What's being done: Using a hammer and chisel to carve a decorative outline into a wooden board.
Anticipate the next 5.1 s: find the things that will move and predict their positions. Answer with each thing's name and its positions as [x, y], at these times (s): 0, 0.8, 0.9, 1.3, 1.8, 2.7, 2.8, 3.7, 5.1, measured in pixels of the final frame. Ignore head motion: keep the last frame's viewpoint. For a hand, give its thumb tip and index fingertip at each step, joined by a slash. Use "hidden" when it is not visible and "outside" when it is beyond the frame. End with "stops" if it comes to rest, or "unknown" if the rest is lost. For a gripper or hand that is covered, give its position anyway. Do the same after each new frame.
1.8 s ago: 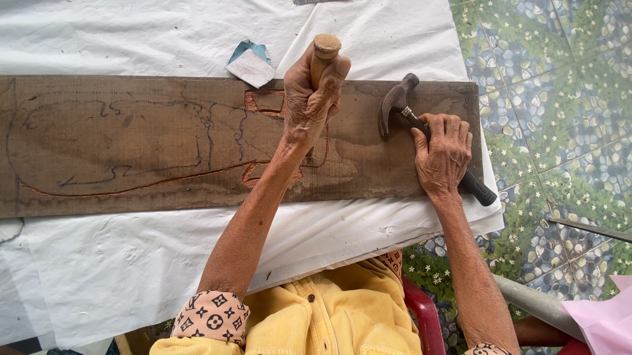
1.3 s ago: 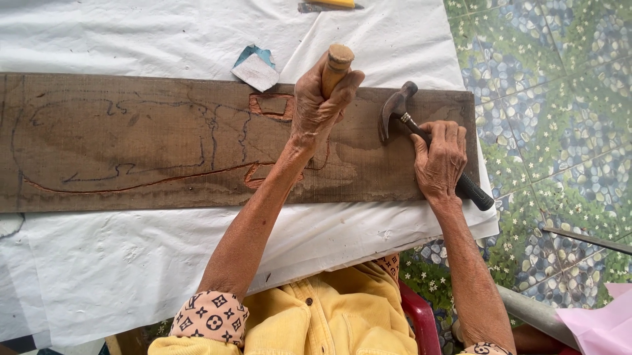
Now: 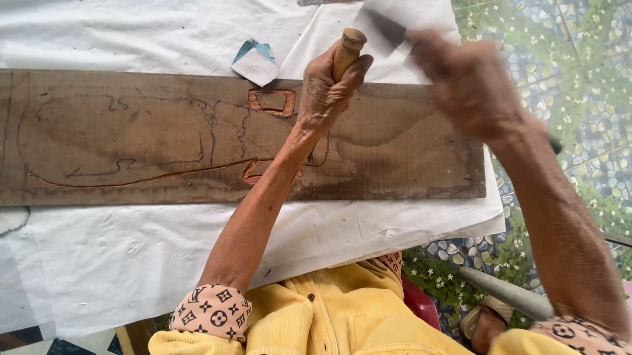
claw hammer with black handle: [434, 57] [445, 26] [451, 14] [414, 55] [441, 27] [419, 62] [421, 60] [405, 118] [485, 126]
chisel with wooden handle: [341, 67] [346, 63] [342, 64] [343, 62] [342, 63] [340, 69] [341, 67] [289, 73] [339, 89]
left hand: [367, 63]/[359, 66] [368, 62]/[362, 65] [366, 57]/[361, 63] [365, 55]/[362, 60] [365, 60]/[363, 65] [363, 61]/[358, 70] [365, 62]/[358, 71] [306, 76]/[311, 57] [367, 85]/[361, 79]
right hand: [436, 33]/[425, 21] [432, 32]/[426, 30] [433, 21]/[431, 34] [415, 53]/[404, 41] [426, 43]/[420, 33] [413, 54]/[406, 44] [408, 67]/[400, 53] [392, 114]/[403, 105] [471, 18]/[451, 13]

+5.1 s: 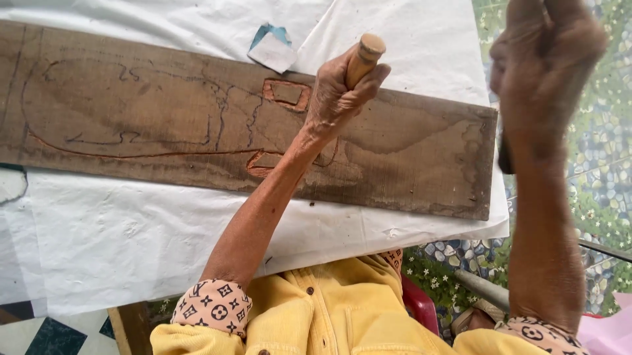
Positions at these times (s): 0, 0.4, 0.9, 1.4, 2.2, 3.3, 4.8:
claw hammer with black handle: [510, 118] [488, 11] [448, 35] [454, 26] [443, 35] [424, 60] [415, 118]
chisel with wooden handle: [355, 74] [355, 65] [350, 59] [347, 62] [347, 63] [350, 65] [317, 102]
left hand: [385, 72]/[379, 64] [382, 63]/[375, 62] [376, 51]/[366, 61] [370, 54]/[365, 63] [372, 57]/[368, 61] [376, 59]/[365, 70] [348, 100]/[336, 90]
right hand: [507, 1]/outside [472, 21]/outside [439, 36]/[428, 29] [434, 25]/[427, 21] [424, 37]/[417, 26] [408, 60]/[400, 52] [409, 117]/[417, 109]

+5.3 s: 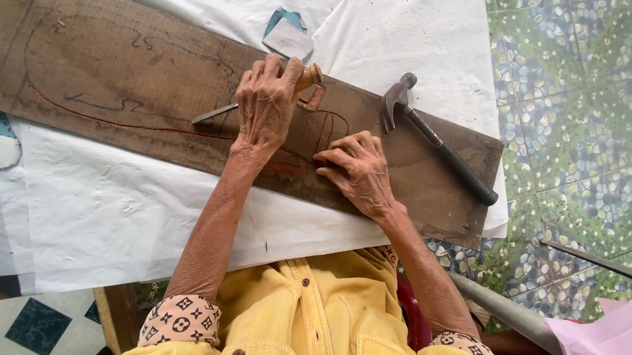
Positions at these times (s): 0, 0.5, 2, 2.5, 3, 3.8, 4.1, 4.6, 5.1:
chisel with wooden handle: [281, 88] [276, 88] [307, 63] [317, 72] [323, 74] [329, 76] [330, 78] [330, 82] [326, 73]
left hand: [300, 75]/[294, 63] [289, 79]/[286, 66] [337, 63]/[334, 47] [338, 62]/[337, 48] [349, 59]/[345, 55] [358, 61]/[349, 61] [360, 62]/[350, 62] [359, 67]/[347, 64] [348, 62]/[338, 51]
right hand: [318, 168]/[320, 154] [343, 147]/[352, 150] [353, 142]/[346, 136] [353, 140]/[346, 136] [353, 141]/[347, 137] [354, 141]/[348, 136] [353, 141]/[348, 136] [353, 141]/[348, 136] [377, 141]/[379, 128]

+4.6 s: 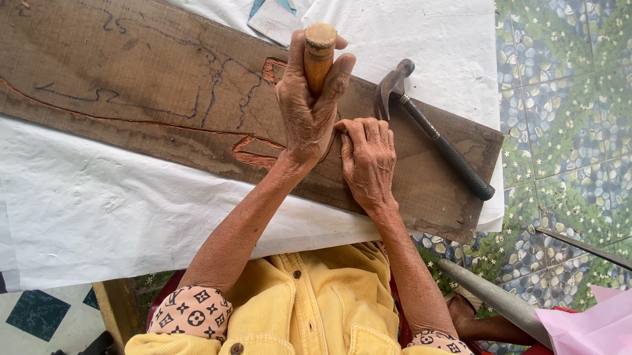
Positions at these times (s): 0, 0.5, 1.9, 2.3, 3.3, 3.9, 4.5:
claw hammer with black handle: [423, 121] [423, 121] [415, 147] stops
left hand: [349, 56]/[336, 52] [337, 49]/[326, 36] [353, 75]/[338, 59] [348, 72]/[337, 74] [350, 74]/[338, 70] [352, 76]/[334, 50] [353, 73]/[341, 70]
right hand: [346, 133]/[341, 127] [372, 132]/[374, 120] [418, 155]/[417, 153] stops

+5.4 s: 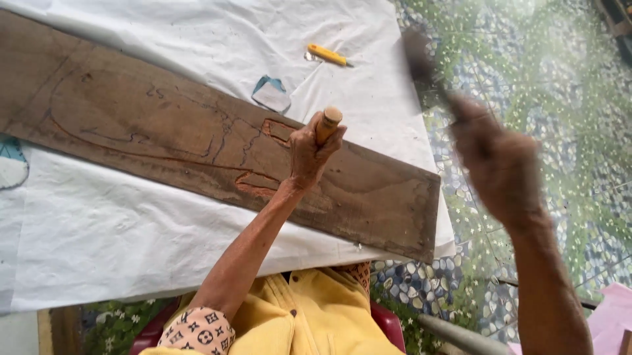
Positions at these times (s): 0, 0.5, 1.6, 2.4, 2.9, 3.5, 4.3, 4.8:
claw hammer with black handle: [450, 106] [507, 77] [389, 177] [387, 177] [410, 155] [419, 158] [395, 188] [395, 187]
chisel with wooden handle: [324, 132] [331, 133] [293, 109] [328, 137] [341, 146] [333, 152] [277, 111] [263, 209]
left hand: [345, 132]/[330, 137] [351, 135]/[334, 140] [310, 106]/[313, 105] [346, 133]/[340, 132] [356, 146]/[347, 145] [354, 149]/[336, 145] [298, 112]/[295, 104] [289, 218]/[293, 190]
right hand: [458, 130]/[452, 99] [497, 112]/[485, 98] [388, 182]/[389, 169] [392, 182]/[392, 172] [450, 151]/[441, 147] [418, 158]/[418, 159] [393, 195]/[401, 189] [393, 193]/[401, 190]

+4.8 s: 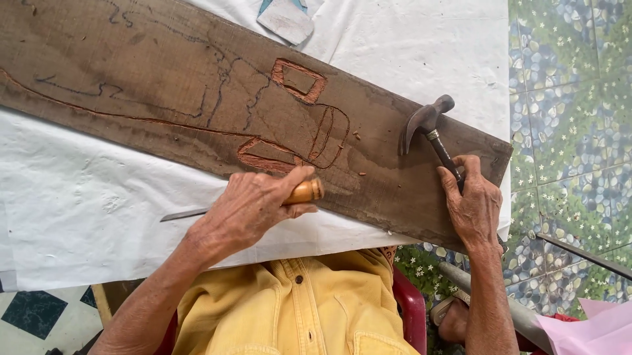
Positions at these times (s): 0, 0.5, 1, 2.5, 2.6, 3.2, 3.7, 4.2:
claw hammer with black handle: [447, 161] [447, 160] [447, 159] outside [468, 123] [440, 160] [433, 164] [431, 164]
chisel with wooden handle: [275, 197] [320, 77] [323, 82] [363, 111] [365, 106] [289, 49] [290, 61] [312, 74]
left hand: [306, 210]/[313, 172] [346, 84]/[348, 64] [346, 86]/[346, 78] [396, 111]/[383, 102] [396, 112]/[380, 109] [314, 56]/[323, 51] [320, 62]/[317, 64] [337, 72]/[330, 53]
right hand: [443, 169]/[455, 166] [442, 168]/[455, 165] [441, 168]/[455, 166] outside [469, 149]/[472, 149] [437, 174]/[444, 169] [431, 175]/[441, 171] [430, 175]/[441, 172]

